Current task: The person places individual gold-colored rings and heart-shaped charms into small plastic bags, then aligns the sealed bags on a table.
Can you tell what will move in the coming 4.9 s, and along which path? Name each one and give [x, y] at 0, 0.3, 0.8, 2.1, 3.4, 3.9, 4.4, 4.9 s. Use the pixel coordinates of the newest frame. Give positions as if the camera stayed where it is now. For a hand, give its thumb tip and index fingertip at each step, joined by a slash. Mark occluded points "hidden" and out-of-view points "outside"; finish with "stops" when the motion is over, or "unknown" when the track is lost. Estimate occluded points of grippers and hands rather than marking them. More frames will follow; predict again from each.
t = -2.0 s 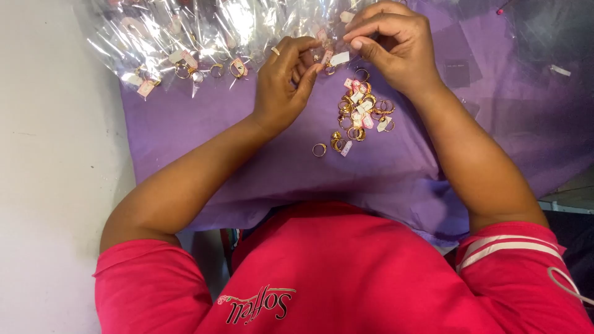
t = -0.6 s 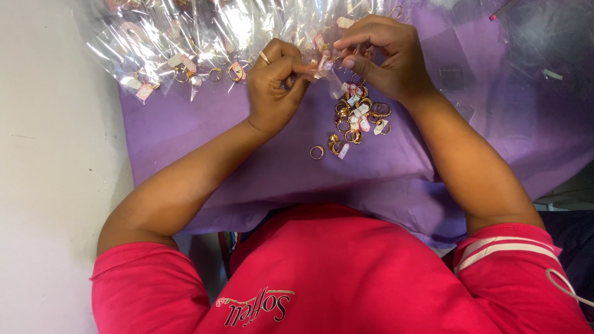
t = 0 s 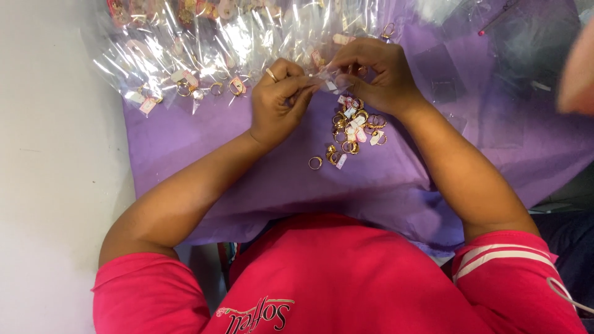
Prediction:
right hand: [331, 77]/[331, 68] [331, 77]/[332, 70] [331, 77]/[332, 68] [331, 75]/[328, 66] [346, 77]/[327, 70] [329, 80]/[329, 78] [333, 75]/[329, 76] [338, 64]/[332, 68]

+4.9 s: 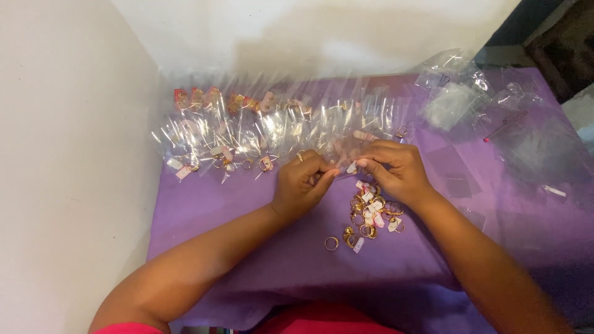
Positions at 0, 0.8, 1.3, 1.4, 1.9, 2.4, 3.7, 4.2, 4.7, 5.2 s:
left hand: [336, 169]/[333, 172] [335, 164]/[335, 164] [334, 164]/[331, 162] [337, 167]/[337, 161] [333, 163]/[324, 170] [334, 163]/[332, 161] [338, 165]/[334, 167] [338, 164]/[334, 165] [332, 163]/[328, 163] [329, 189]/[339, 186]
right hand: [359, 157]/[353, 160] [357, 155]/[351, 156] [358, 158]/[356, 154] [355, 159]/[357, 155] [354, 162]/[353, 152] [355, 157]/[353, 154] [363, 150]/[363, 154] [355, 158]/[359, 159] [364, 147]/[365, 148] [364, 154]/[367, 152]

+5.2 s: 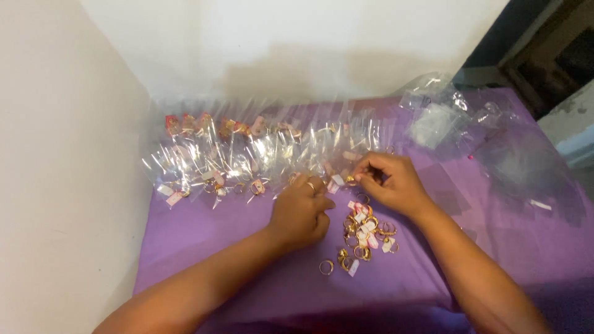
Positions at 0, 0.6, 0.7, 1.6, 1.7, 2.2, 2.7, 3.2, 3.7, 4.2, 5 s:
small clear plastic bag: [437, 182] [437, 182] [437, 182] [437, 182] [437, 182] [437, 182] [430, 180] [425, 179] [358, 178] [354, 200] [351, 190]
left hand: [321, 211]/[331, 208] [321, 212]/[330, 208] [321, 212]/[330, 208] [331, 211]/[344, 191] [330, 210]/[344, 189] [329, 208]/[338, 186] [330, 206]/[337, 189] [328, 203]/[336, 190] [338, 205]/[342, 184] [339, 199]/[325, 204] [336, 193]/[325, 197]
right hand: [354, 176]/[356, 174] [354, 181]/[357, 179] [354, 181]/[356, 178] [353, 178]/[370, 180] [352, 178]/[368, 179] [349, 172]/[359, 172] [421, 171]/[429, 158] [440, 173]/[427, 146] [357, 179]/[356, 163] [368, 168]/[360, 169] [359, 200]/[363, 189]

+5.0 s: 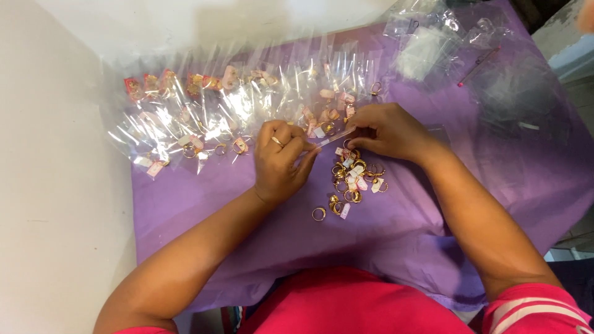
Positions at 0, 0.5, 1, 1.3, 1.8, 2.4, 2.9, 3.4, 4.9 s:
gold ring with paper tag: [350, 145] [350, 145] [350, 145] [350, 145] [350, 145] [353, 144] [360, 132] [369, 121] [369, 109]
left hand: [320, 143]/[309, 149] [318, 143]/[308, 149] [319, 142]/[309, 148] [319, 143]/[309, 149] [318, 142]/[308, 149] [318, 141]/[308, 149] [315, 141]/[309, 145] [319, 145]/[315, 133] [317, 144]/[315, 130]
right hand: [345, 147]/[349, 135] [343, 149]/[346, 140] [344, 150]/[347, 140] [343, 150]/[345, 142] [344, 150]/[347, 139] [347, 149]/[348, 139] [350, 138]/[350, 130] [358, 121]/[365, 114] [367, 106]/[369, 102]

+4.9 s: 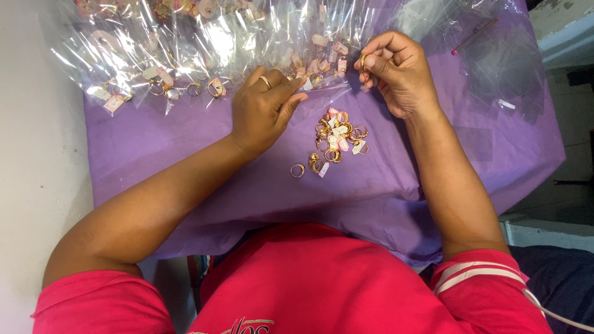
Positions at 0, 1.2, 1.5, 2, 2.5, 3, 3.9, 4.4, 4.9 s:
small clear plastic bag: [327, 92] [322, 98] [322, 98] [322, 96] [321, 96] [321, 94] [308, 70] [316, 88] [320, 79]
gold ring with paper tag: [364, 63] [356, 68] [347, 78] [311, 101] [299, 108] [306, 108] [298, 84] [311, 88] [322, 92]
left hand: [305, 94]/[304, 78] [303, 93]/[301, 77] [305, 95]/[303, 78] [305, 95]/[302, 81] [303, 94]/[302, 83] [302, 101]/[305, 93] [298, 94]/[285, 111] [310, 107]/[315, 110] [316, 138]/[338, 103]
right hand: [363, 58]/[366, 54] [355, 74]/[369, 61] [344, 88]/[357, 72] [349, 81]/[341, 74] [344, 83]/[346, 70] [342, 85]/[347, 68] [329, 94]/[334, 88] [325, 90]/[331, 88] [335, 70]/[353, 78]

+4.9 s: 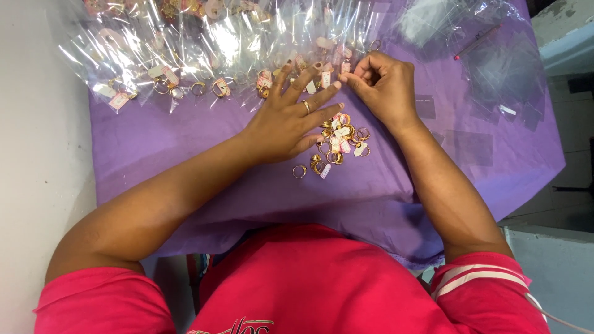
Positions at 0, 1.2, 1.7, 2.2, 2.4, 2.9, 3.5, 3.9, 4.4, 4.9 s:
small clear plastic bag: hidden hidden hidden [482, 69] [470, 56] [341, 103] [329, 90] [326, 77] [327, 85] [321, 90]
left hand: [319, 140]/[342, 105] [318, 122]/[327, 106] [318, 122]/[325, 106] [317, 123]/[326, 105] [317, 119]/[326, 104] [326, 125]/[317, 92] [312, 96]/[298, 100] [304, 91]/[307, 93] [322, 106]/[301, 96] [313, 97]/[300, 102]
right hand: [339, 73]/[357, 81] [463, 96]/[487, 71] [458, 92]/[484, 61] [492, 79]/[476, 55] [488, 62]/[484, 24] [329, 107]/[319, 67] [347, 71]/[337, 59] [358, 66]/[353, 56] [335, 82]/[341, 61] [329, 90]/[333, 70]

